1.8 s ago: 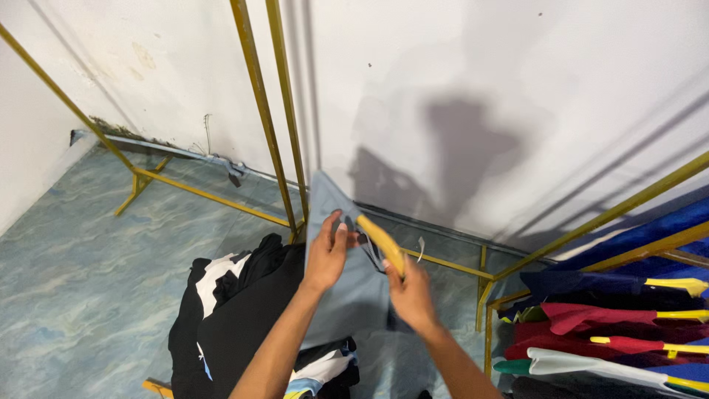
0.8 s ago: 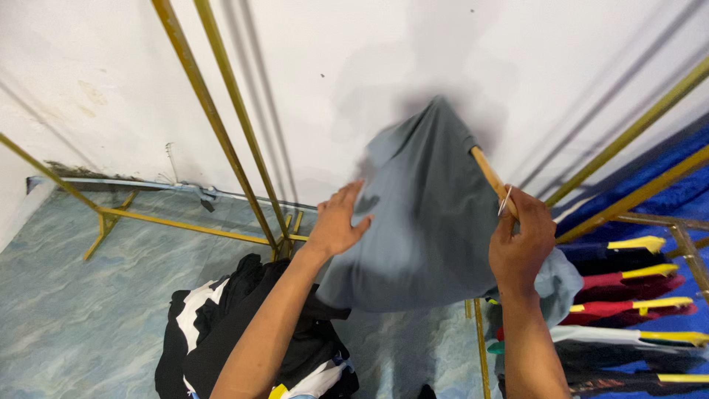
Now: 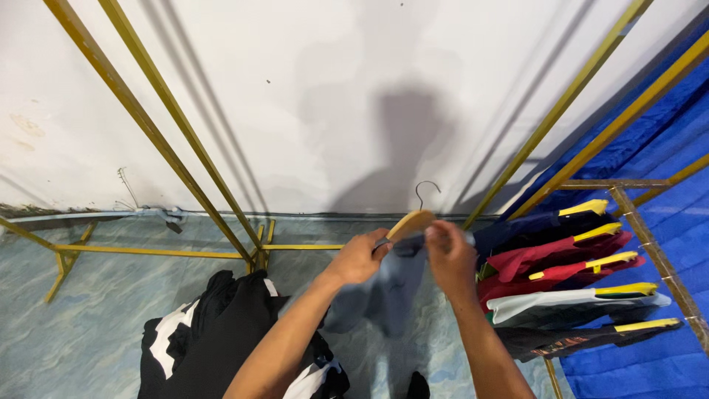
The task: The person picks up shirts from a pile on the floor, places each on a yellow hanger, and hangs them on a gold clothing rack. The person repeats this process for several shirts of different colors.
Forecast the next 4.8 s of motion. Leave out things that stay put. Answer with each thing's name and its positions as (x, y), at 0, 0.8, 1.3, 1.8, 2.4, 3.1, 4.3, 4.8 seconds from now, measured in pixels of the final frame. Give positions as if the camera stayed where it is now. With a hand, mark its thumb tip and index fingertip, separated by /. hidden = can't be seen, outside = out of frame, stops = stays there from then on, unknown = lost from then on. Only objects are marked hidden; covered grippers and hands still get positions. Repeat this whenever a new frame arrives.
grey-blue T-shirt on wooden hanger: (393, 272) (425, 303) (423, 285) (422, 269) (410, 253) (408, 242) (428, 245) (435, 248)
left hand: (390, 245)/(391, 235) (401, 261)/(405, 258) (402, 253)/(402, 250) (395, 238)/(398, 230) (369, 217)/(357, 223) (379, 216)/(357, 223) (392, 217)/(380, 222) (361, 249)/(351, 235)
right hand: (425, 232)/(430, 218) (448, 214)/(440, 210) (437, 198)/(440, 204) (437, 195)/(433, 192) (435, 202)/(450, 200) (437, 205)/(448, 181) (460, 198)/(467, 186) (481, 206)/(483, 198)

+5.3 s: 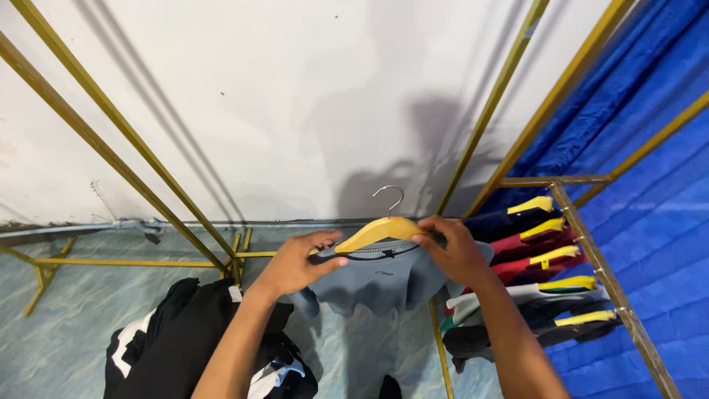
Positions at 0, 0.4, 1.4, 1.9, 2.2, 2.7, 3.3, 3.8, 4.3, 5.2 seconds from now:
grey-blue T-shirt on wooden hanger: (379, 277) (388, 303) (512, 369) (540, 390) (547, 398) outside (580, 395) stops
left hand: (345, 264)/(337, 233) (389, 265)/(376, 258) (499, 348)/(484, 344) (532, 372)/(517, 369) (538, 376)/(524, 374) (545, 389)/(531, 372) (555, 390)/(542, 379) (550, 388)/(541, 379) (544, 392)/(535, 383) (544, 392)/(538, 383)
right hand: (415, 238)/(419, 226) (424, 264)/(429, 255) (527, 360)/(529, 352) (553, 381)/(552, 368) (551, 386)/(560, 357) (549, 390)/(562, 372) (597, 382)/(603, 377) (600, 371)/(614, 366) (599, 375)/(617, 366) (599, 377)/(618, 366)

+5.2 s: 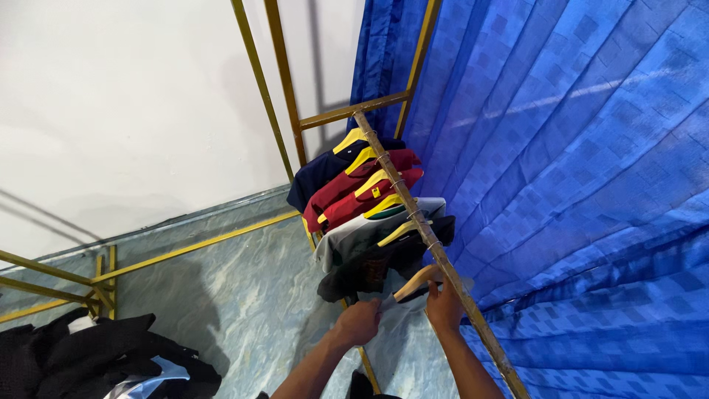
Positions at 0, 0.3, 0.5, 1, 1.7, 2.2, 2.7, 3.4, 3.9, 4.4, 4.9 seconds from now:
grey-blue T-shirt on wooden hanger: (408, 304) (407, 303) (405, 300) (399, 293) (392, 260) stops
maroon shirt on yellow hanger: (345, 182) (345, 182) (345, 182) (345, 182) (345, 182) (345, 182) (345, 182) (345, 182) (329, 178) (327, 175) (326, 164)
left hand: (379, 316)/(376, 309) (376, 317)/(375, 310) (376, 320)/(375, 300) (373, 324)/(369, 301) (340, 231)/(343, 229) (331, 173)/(338, 165) (350, 137)/(372, 122) (356, 141)/(354, 138) (355, 140)/(352, 140) (356, 144)/(353, 141) (355, 138)/(353, 138)
right hand: (429, 282)/(442, 266) (428, 281)/(442, 267) (422, 282)/(441, 264) (411, 289)/(435, 262) (358, 266)/(362, 265) (321, 213)/(324, 211) (330, 178)/(333, 175) (337, 156)/(345, 146) (339, 150)/(349, 128) (341, 154)/(348, 129) (337, 145)/(352, 124)

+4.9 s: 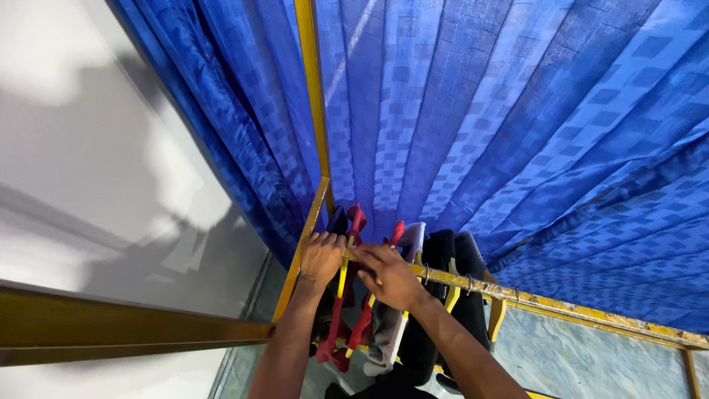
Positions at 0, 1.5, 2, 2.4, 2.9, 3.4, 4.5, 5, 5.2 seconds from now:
maroon shirt on yellow hanger: (340, 290) (361, 227) stops
red shirt on yellow hanger: (367, 307) (371, 297) (370, 296) (371, 297) (374, 297) (374, 297) (375, 297) (371, 296) (380, 240)
left hand: (341, 243)/(338, 245) (372, 265)/(368, 262) (376, 261)/(368, 260) (376, 261)/(367, 259) (375, 263)/(370, 260) (374, 266)/(370, 259) (372, 260)/(370, 257) (370, 257)/(378, 239) (374, 277)/(388, 229)
right hand: (361, 276)/(355, 246) (386, 275)/(389, 258) (386, 275)/(388, 256) (386, 276)/(387, 257) (383, 275)/(386, 255) (380, 275)/(385, 256) (384, 280)/(385, 254) (388, 283)/(386, 253) (394, 280)/(390, 250)

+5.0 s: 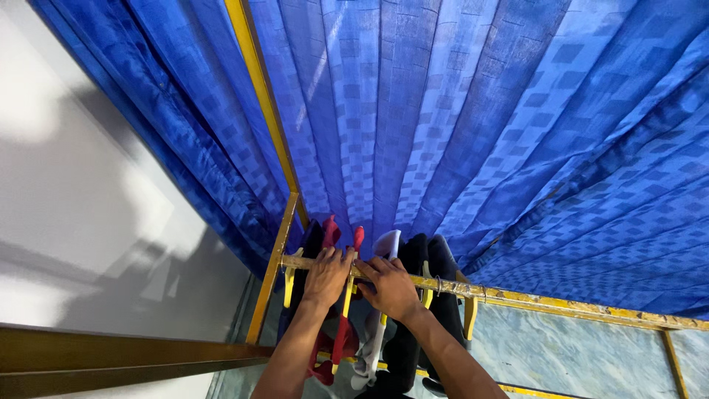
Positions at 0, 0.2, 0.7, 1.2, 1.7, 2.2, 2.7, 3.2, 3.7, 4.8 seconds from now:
light grey shirt on yellow hanger: (376, 321) (376, 321) (377, 308) (376, 307) (373, 308) (368, 311) (364, 314) (369, 305) stops
black printed shirt on yellow hanger: (403, 335) (403, 335) (403, 335) (403, 335) (403, 335) (403, 335) (403, 335) (403, 335) (403, 335) (432, 317)
left hand: (343, 265)/(350, 245) (348, 284)/(356, 235) (376, 272)/(383, 254) (383, 261)/(376, 263) (379, 262)/(380, 254) (381, 273)/(382, 253) (380, 274)/(381, 256) (380, 263)/(378, 261) (381, 286)/(392, 239) (413, 267)/(412, 266)
right hand: (360, 289)/(355, 259) (366, 286)/(359, 256) (393, 275)/(393, 253) (394, 289)/(395, 265) (390, 286)/(392, 263) (384, 286)/(390, 262) (382, 286)/(389, 263) (386, 297)/(388, 262) (431, 300)/(427, 252) (442, 290)/(440, 272)

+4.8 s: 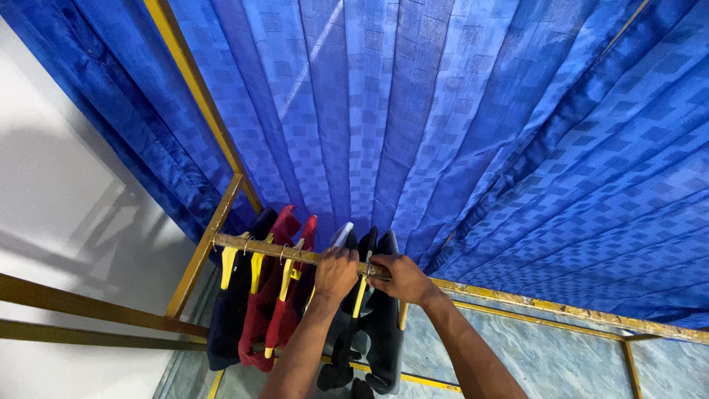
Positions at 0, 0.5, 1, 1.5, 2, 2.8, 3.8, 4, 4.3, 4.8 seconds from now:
left hand: (351, 259)/(350, 258) (352, 257)/(351, 258) (356, 261)/(353, 259) (353, 259)/(352, 258) (368, 302)/(375, 228) (388, 267)/(388, 268) stops
right hand: (369, 281)/(371, 263) (361, 278)/(364, 258) (358, 279)/(364, 258) (361, 283)/(367, 249) (401, 262)/(407, 245) (410, 296)/(413, 272) (400, 293)/(404, 269) (403, 290)/(406, 268) stops

